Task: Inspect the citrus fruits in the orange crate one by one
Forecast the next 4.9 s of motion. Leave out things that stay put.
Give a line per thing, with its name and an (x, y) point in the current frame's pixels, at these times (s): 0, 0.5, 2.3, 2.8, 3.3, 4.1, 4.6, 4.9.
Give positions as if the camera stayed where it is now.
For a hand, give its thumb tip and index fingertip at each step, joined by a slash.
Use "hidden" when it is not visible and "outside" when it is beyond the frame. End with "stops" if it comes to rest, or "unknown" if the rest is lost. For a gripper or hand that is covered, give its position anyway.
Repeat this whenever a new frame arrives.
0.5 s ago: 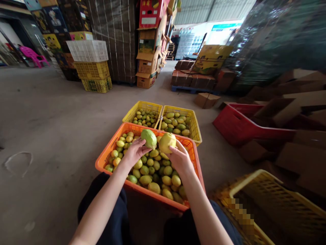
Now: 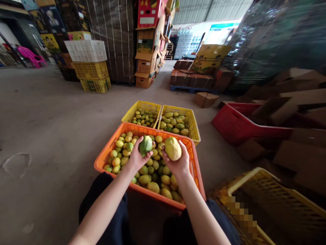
green citrus fruit: (146, 145) (144, 148) (146, 112) hidden hidden hidden hidden hidden
large yellow citrus fruit: (173, 148) (167, 152) (184, 151) (162, 173) (169, 120) hidden hidden hidden
yellow-green citrus fruit: hidden hidden hidden hidden hidden (131, 146) (136, 146) (127, 135)
left hand: (143, 137)/(150, 140) (143, 140)/(147, 135) (143, 128)/(143, 130) (142, 182)/(136, 185) (135, 180)/(130, 181) (133, 154)/(133, 148) (138, 148)/(136, 144) (122, 129)/(133, 135)
right hand: (177, 141)/(168, 142) (169, 144)/(163, 141) (194, 145)/(191, 143) (162, 165)/(164, 166) unknown

